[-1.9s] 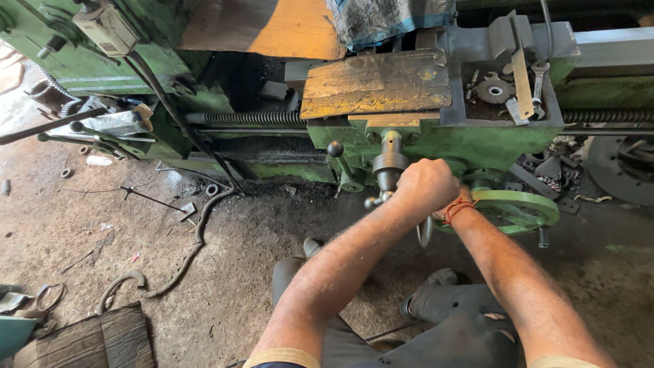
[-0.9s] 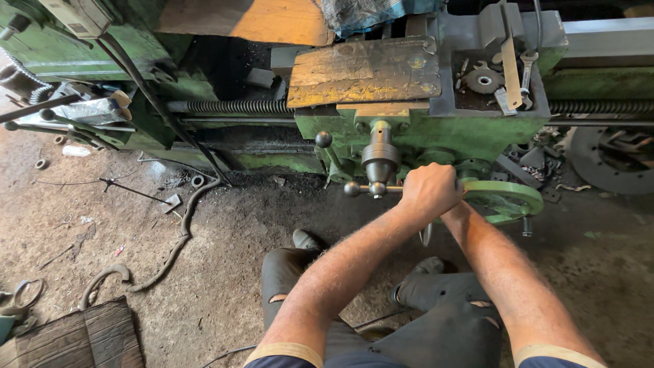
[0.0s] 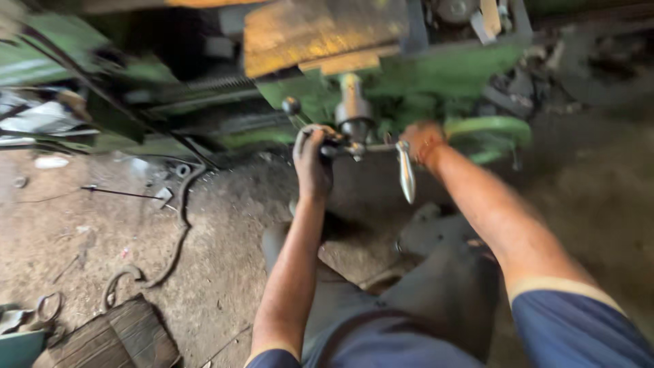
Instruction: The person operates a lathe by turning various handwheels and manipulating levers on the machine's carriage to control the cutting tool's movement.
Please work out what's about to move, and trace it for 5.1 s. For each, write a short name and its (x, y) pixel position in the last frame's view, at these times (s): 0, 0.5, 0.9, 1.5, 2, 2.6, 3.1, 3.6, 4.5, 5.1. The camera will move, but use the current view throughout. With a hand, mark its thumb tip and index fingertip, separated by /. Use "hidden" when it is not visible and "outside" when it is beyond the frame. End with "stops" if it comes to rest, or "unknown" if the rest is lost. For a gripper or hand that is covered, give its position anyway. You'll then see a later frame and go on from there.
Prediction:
steel ball crank handle: (361, 150) (365, 152) (358, 154) (352, 154) (359, 167) (354, 154) (348, 157) (350, 154) (339, 133) (448, 129)
left hand: (319, 131)/(323, 133) (313, 117)/(322, 140) (329, 111)/(333, 134) (358, 106)/(361, 121) (379, 108)/(371, 123) (394, 118)/(385, 130) (398, 130)/(389, 138) (398, 139)/(396, 139) (393, 126)/(393, 128) (430, 126)/(438, 118)
right hand: (406, 149)/(410, 147) (402, 160)/(412, 149) (404, 152)/(408, 146) (397, 161)/(403, 147) (398, 164)/(407, 148) (398, 165)/(405, 149) (396, 163)/(402, 144) (397, 157)/(404, 147) (409, 162)/(416, 155) (400, 141)/(412, 121)

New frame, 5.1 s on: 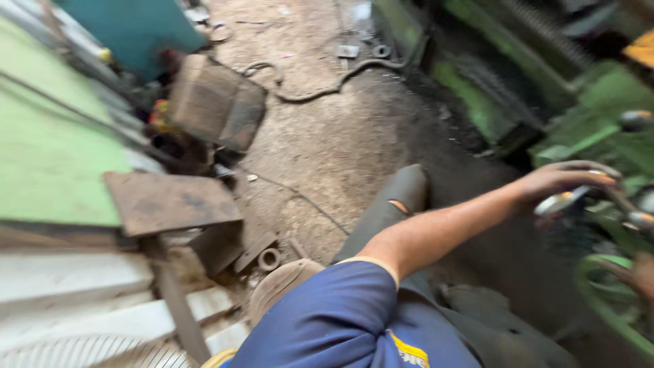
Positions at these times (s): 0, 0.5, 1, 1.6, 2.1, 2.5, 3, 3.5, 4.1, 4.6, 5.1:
steel ball crank handle: (613, 196) (516, 139) (513, 141) (514, 138) (519, 137) (514, 148) (522, 152) (511, 147) (504, 145) (497, 147) (494, 146)
left hand: (597, 181)/(610, 179) (482, 99)/(479, 114) (496, 99)/(489, 116) (523, 102)/(519, 121) (536, 101)/(530, 124) (557, 113)/(539, 134) (581, 135)/(561, 144) (590, 149)/(558, 158) (567, 168)/(552, 168) (542, 178)/(540, 174) (519, 185)/(524, 179)
right hand: (526, 175)/(552, 166) (508, 186)/(532, 175) (509, 187)/(532, 182) (505, 186)/(528, 180) (508, 186)/(527, 180) (507, 188)/(530, 179) (518, 184)/(529, 179) (517, 166)/(526, 166) (517, 175)/(524, 175) (518, 176)/(524, 177) (516, 180)/(527, 180)

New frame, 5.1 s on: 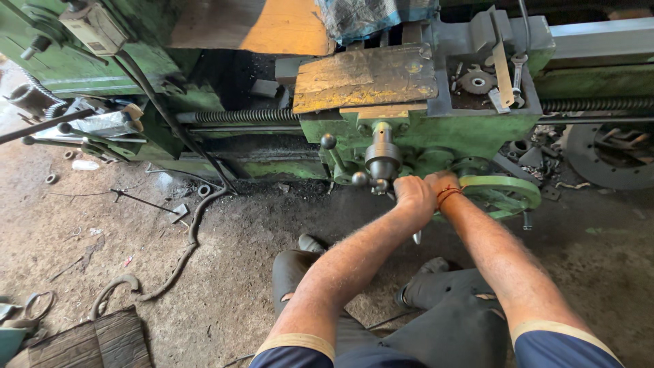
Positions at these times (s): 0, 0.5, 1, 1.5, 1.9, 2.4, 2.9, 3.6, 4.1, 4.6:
left hand: (419, 205)/(420, 198) (370, 159)/(371, 158) (373, 145)/(378, 164) (403, 146)/(400, 162) (416, 151)/(410, 160) (425, 161)/(416, 170) (427, 176)/(423, 179) (425, 187)/(424, 185) (404, 183)/(405, 174) (341, 171)/(345, 187)

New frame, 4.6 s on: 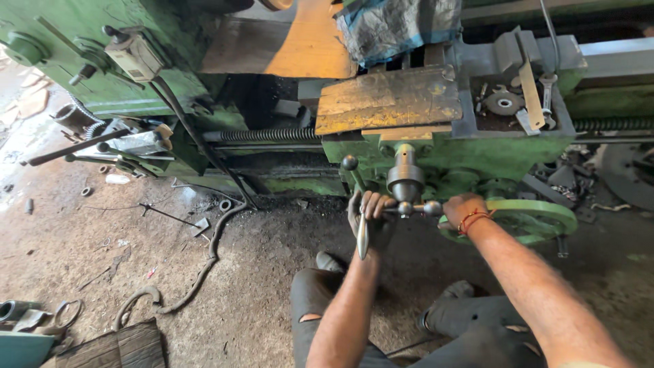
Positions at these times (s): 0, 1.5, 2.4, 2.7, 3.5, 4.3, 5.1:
left hand: (356, 191)/(360, 207) (434, 175)/(422, 191) (460, 199)/(449, 202) (458, 212)/(451, 210) (473, 202)/(465, 198) (420, 188)/(420, 209) (414, 208)/(410, 203)
right hand: (443, 226)/(451, 214) (439, 228)/(450, 213) (442, 196)/(434, 197) (441, 196)/(434, 197) (435, 202)/(436, 204) (442, 214)/(447, 214) (437, 220)/(454, 206)

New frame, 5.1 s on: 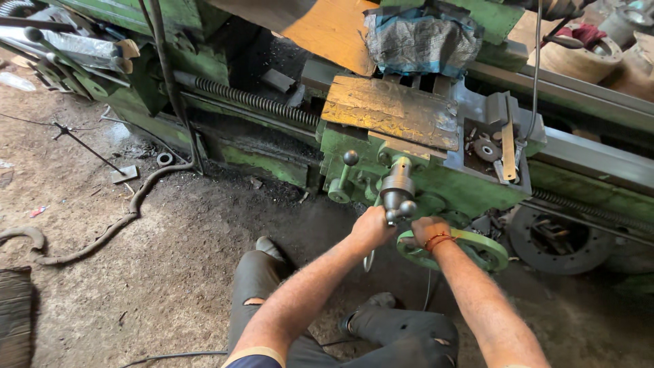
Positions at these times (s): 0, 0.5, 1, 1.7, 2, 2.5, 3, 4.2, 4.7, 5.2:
steel ball crank handle: (389, 217) (385, 219) (382, 217) (386, 221) (392, 221) (396, 225) (399, 227) (394, 224) (400, 225) (402, 227)
left hand: (392, 227)/(389, 221) (367, 214)/(373, 217) (378, 217)/(366, 226) (373, 215)/(360, 213) (348, 199)/(357, 207) (367, 191)/(368, 206) (377, 191)/(377, 207) (398, 197)/(401, 198) (422, 203)/(414, 216) (432, 211)/(421, 221)

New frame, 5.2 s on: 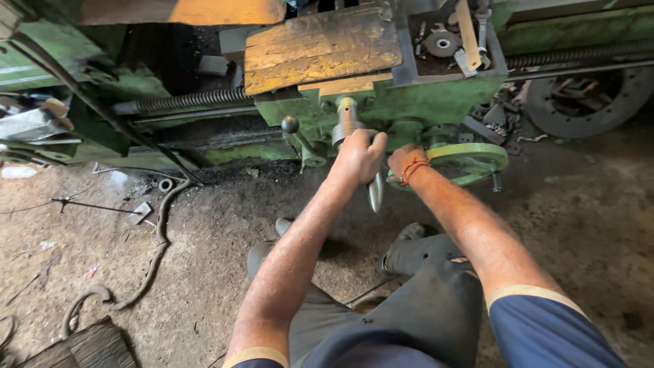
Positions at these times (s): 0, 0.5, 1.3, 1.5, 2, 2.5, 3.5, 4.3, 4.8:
left hand: (382, 135)/(380, 149) (391, 136)/(386, 148) (407, 141)/(397, 152) (406, 151)/(400, 157) (407, 153)/(402, 159) (408, 158)/(403, 161) (395, 180)/(396, 175) (367, 161)/(372, 167) (367, 158)/(360, 158)
right hand: (395, 174)/(399, 164) (392, 160)/(397, 159) (386, 160)/(387, 153) (386, 158)/(388, 156) (387, 156)/(391, 160) (388, 156)/(393, 156) (396, 163)/(400, 161) (393, 183)/(399, 168) (392, 181)/(401, 164)

